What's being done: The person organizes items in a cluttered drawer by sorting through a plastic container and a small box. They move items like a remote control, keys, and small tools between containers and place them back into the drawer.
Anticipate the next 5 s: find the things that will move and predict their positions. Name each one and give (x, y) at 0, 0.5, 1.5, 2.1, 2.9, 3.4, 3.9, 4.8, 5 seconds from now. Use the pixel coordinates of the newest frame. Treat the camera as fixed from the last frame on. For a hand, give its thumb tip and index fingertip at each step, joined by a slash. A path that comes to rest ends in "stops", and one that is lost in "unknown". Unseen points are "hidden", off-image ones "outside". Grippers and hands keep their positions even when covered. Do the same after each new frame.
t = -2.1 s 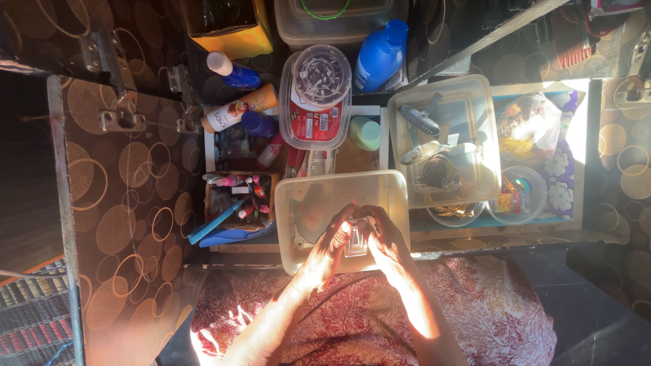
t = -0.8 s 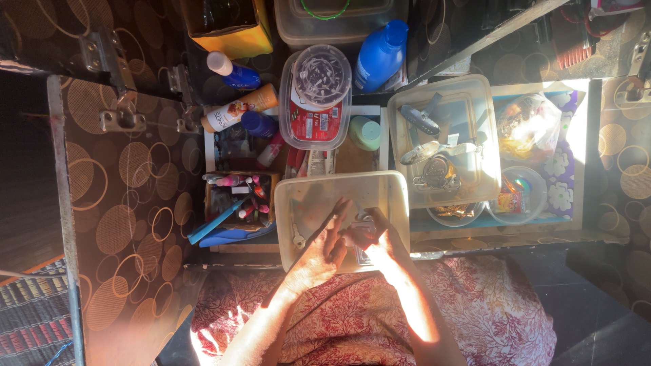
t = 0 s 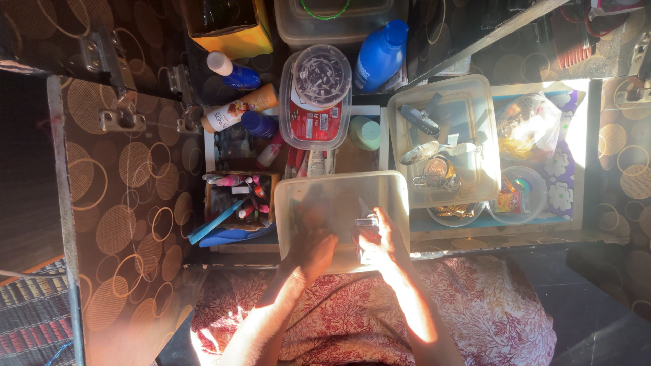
bunch of metal keys and clips: (367, 230) (366, 230) (368, 229) (505, 134) (469, 132) (470, 140) stops
left hand: (332, 246)/(331, 248) (319, 242)/(318, 243) (325, 256)/(327, 259) (330, 204)/(335, 203) (328, 205)/(339, 178) (333, 203)/(341, 181) (334, 207)/(337, 187) (268, 191)/(267, 179) (263, 201)/(262, 185)
right hand: (360, 239)/(375, 207) (358, 237)/(371, 211) (360, 232)/(364, 212) (483, 152)/(496, 128) (474, 140)/(473, 111) (482, 136)/(472, 127) (375, 189)/(368, 176) (372, 280)/(381, 236) (385, 292)/(382, 268)

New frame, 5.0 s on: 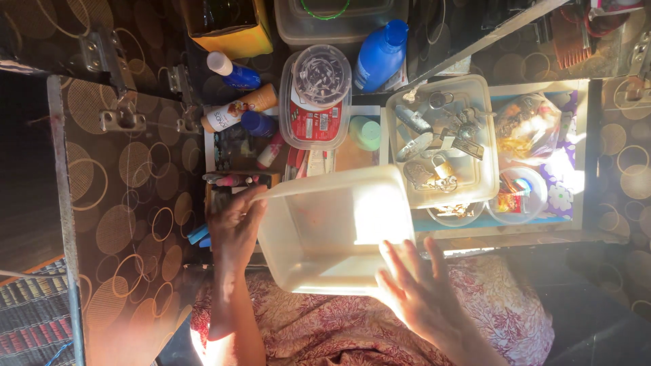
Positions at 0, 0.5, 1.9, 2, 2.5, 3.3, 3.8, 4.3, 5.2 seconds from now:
translucent rectangular plastic container: (336, 230) (596, 163) (448, 265) (385, 243) (302, 152) (282, 130) (269, 116) (264, 123) (280, 128)
clear plastic lid tray with keys and tools: (442, 141) (442, 141) (442, 141) (442, 141) (442, 141) (442, 141) (442, 141) (475, 142) (498, 121)
left hand: (262, 201)/(261, 186) (267, 191)/(272, 171) (289, 225)/(298, 193) (267, 234)/(291, 196) (250, 201)/(241, 165) (226, 187)/(235, 158) (212, 185)/(230, 155) (204, 191)/(225, 159) (223, 189)/(234, 161)
right hand: (384, 292)/(381, 268) (619, 211)/(600, 187) (520, 305)/(522, 276) (452, 323)/(452, 292) (426, 198)/(435, 174) (464, 216)/(462, 211) (500, 178)/(514, 160) (516, 187)/(512, 172) (518, 165)/(514, 163)

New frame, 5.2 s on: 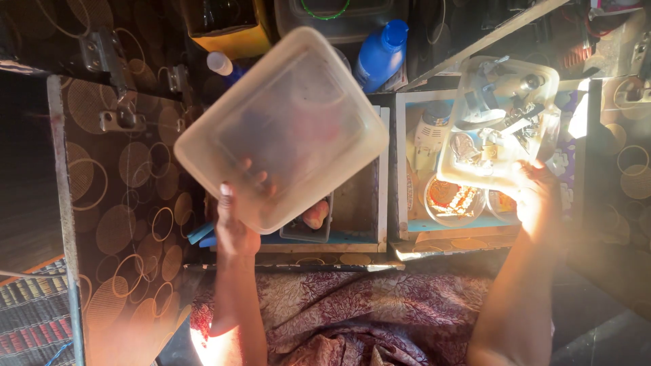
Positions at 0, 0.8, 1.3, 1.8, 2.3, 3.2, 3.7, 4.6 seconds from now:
translucent rectangular plastic container: (282, 130) (322, 190) (313, 188) (329, 191) (316, 182) (310, 182) (381, 224) (385, 222)
pale green cloth: hidden hidden hidden hidden hidden (422, 175) (379, 240) hidden
white labelled bottle: (431, 134) (431, 133) (426, 151) (426, 144) (412, 136) stops
left hand: (225, 190)/(236, 163) (271, 207)/(245, 154) (262, 211)/(238, 154) (279, 209)/(250, 161) (265, 215)/(238, 161) (254, 225)/(230, 181) (317, 272)/(294, 194) (323, 265)/(304, 196)
right hand: (518, 167)/(514, 165) (398, 171)/(399, 156) (388, 165)/(386, 156) (392, 169)/(387, 166) (399, 156)/(394, 154) (424, 220)/(439, 194) (327, 251)/(317, 238) (319, 254)/(316, 241)

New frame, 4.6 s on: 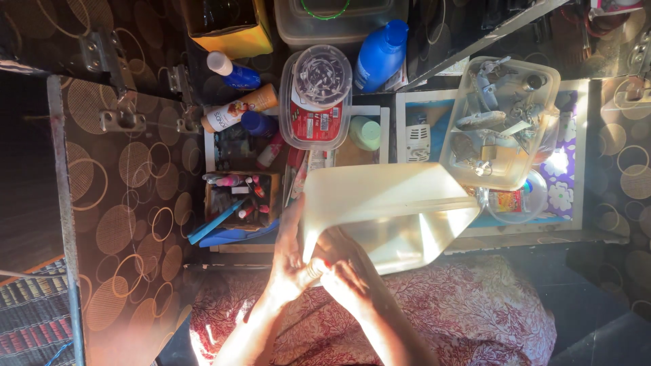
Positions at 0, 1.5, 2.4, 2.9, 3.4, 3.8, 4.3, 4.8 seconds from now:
translucent rectangular plastic container: (387, 221) (371, 210) (368, 205) (357, 203) (365, 212) (365, 209) (357, 204) (354, 189)
pale green cloth: hidden (353, 216) (345, 214) (340, 213) hidden hidden hidden hidden
left hand: (324, 265)/(304, 195) (304, 250)/(286, 184) (306, 240)/(283, 185) (282, 242)/(280, 186) (280, 246)/(294, 183) (289, 248)/(285, 186) (292, 258)/(268, 193) (300, 245)/(266, 195)
right hand: (319, 253)/(316, 240) (349, 231)/(344, 221) (392, 175)/(409, 163) (330, 222)/(327, 228) (296, 198)/(297, 179) (294, 221)/(293, 202) (350, 218)/(346, 204) (388, 230)/(395, 229)

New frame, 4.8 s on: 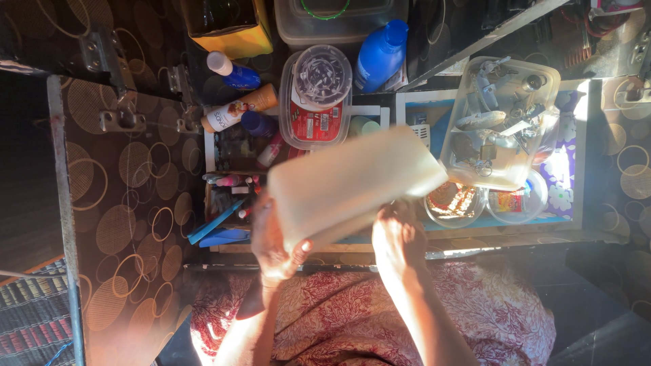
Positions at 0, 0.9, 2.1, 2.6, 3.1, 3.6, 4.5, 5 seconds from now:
translucent rectangular plastic container: (354, 189) (390, 207) (400, 227) (412, 244) (391, 224) (388, 223) (393, 223) (406, 236)
pale green cloth: hidden hidden (358, 230) hidden hidden hidden (319, 240) (343, 223)
left hand: (301, 245)/(267, 195) (335, 262)/(307, 198) (329, 268)/(315, 197) (337, 282)/(329, 209) (321, 264)/(303, 197) (310, 265)/(295, 196) (318, 264)/(305, 197) (330, 278)/(319, 206)
right hand: (388, 230)/(395, 229) (338, 245)/(335, 239) (372, 228)/(367, 213) (367, 226)/(367, 213) (406, 209)/(414, 192) (357, 225)/(351, 201) (333, 241)/(332, 219) (317, 258)/(327, 242)

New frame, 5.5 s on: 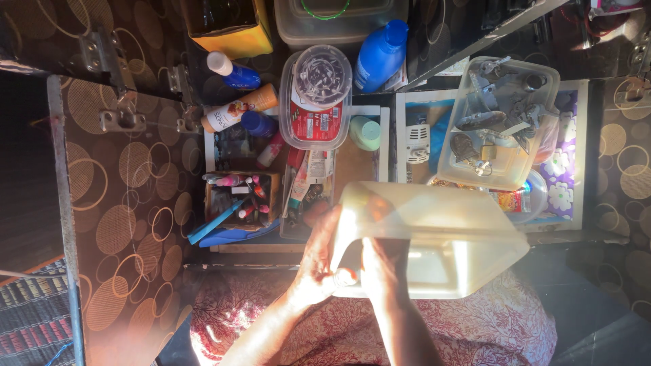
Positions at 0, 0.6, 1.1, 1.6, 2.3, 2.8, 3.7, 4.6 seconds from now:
translucent rectangular plastic container: (426, 240) (401, 222) (417, 239) (425, 250) (400, 234) (406, 237) (410, 247) (387, 222)
pale green cloth: (366, 206) (392, 306) (340, 251) hidden hidden hidden hidden (341, 243)
left hand: (351, 278)/(339, 207) (334, 254)/(317, 194) (335, 276)/(328, 208) (352, 286)/(336, 212) (327, 272)/(309, 200) (328, 273)/(315, 199) (334, 276)/(324, 206) (323, 272)/(299, 203)
right hand: (358, 219)/(363, 209) (379, 288)/(381, 265) (334, 259)/(340, 245) (355, 249)/(356, 232) (417, 210)/(418, 197) (389, 221)/(388, 202) (363, 233)/(361, 218) (344, 246)/(340, 232)

